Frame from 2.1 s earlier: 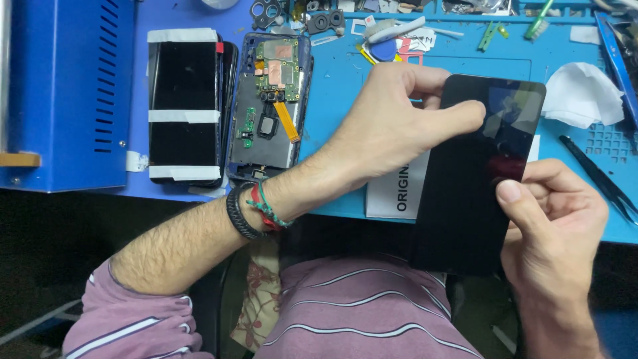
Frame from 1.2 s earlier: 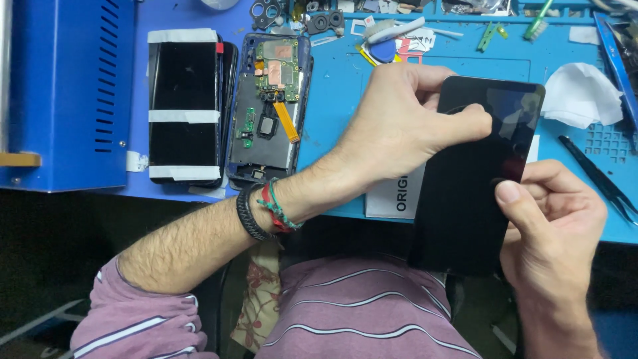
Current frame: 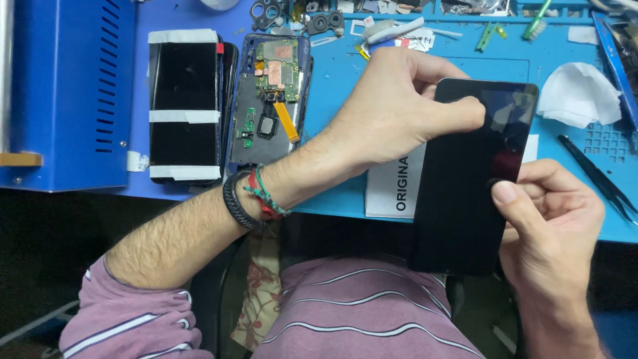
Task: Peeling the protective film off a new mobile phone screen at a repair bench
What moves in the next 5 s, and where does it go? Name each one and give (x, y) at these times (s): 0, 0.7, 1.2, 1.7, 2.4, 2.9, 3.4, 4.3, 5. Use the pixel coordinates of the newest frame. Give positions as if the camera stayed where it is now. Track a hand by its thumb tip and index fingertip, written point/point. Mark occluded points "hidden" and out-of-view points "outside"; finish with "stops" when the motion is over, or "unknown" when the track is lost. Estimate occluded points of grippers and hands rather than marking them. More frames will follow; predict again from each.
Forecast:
left hand: (476, 111)/(429, 118) (478, 105)/(469, 112) (477, 105)/(472, 111) (471, 101)/(472, 105) (477, 101)/(472, 107) (481, 102)/(469, 106) (479, 102)/(472, 108) (479, 101)/(476, 108) (485, 98)/(483, 104)

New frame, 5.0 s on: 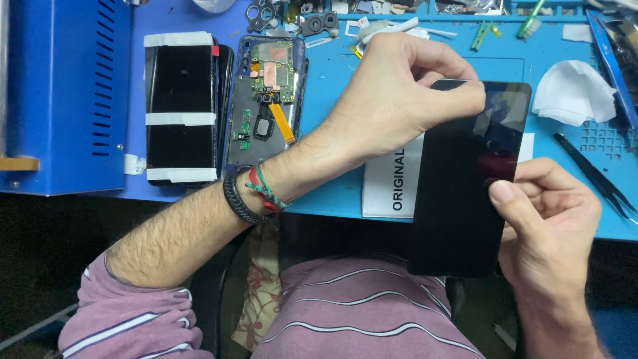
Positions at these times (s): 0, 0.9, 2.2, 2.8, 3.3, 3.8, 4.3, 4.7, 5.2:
left hand: (477, 97)/(476, 103) (477, 114)/(455, 124) (475, 120)/(428, 123) (474, 118)/(435, 131) (483, 118)/(452, 131) (464, 100)/(467, 112) (473, 106)/(462, 121) (477, 109)/(467, 121) (472, 95)/(480, 101)

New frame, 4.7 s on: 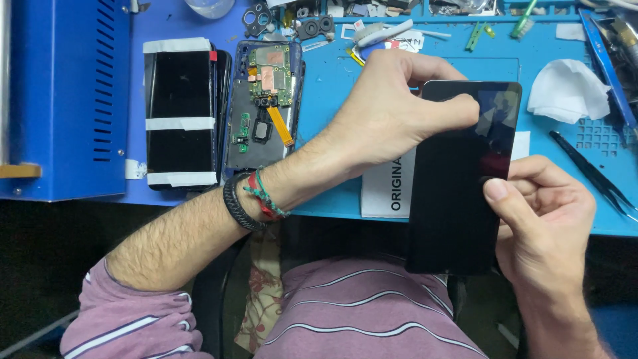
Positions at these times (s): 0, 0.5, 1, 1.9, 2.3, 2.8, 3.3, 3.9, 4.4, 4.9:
left hand: (470, 109)/(461, 121) (465, 95)/(473, 101) (484, 102)/(478, 108) (479, 99)/(474, 105) (479, 99)/(472, 106) (484, 101)/(471, 107) (475, 78)/(458, 107) (480, 103)/(481, 107) (482, 101)/(484, 107) (479, 106)/(481, 115)

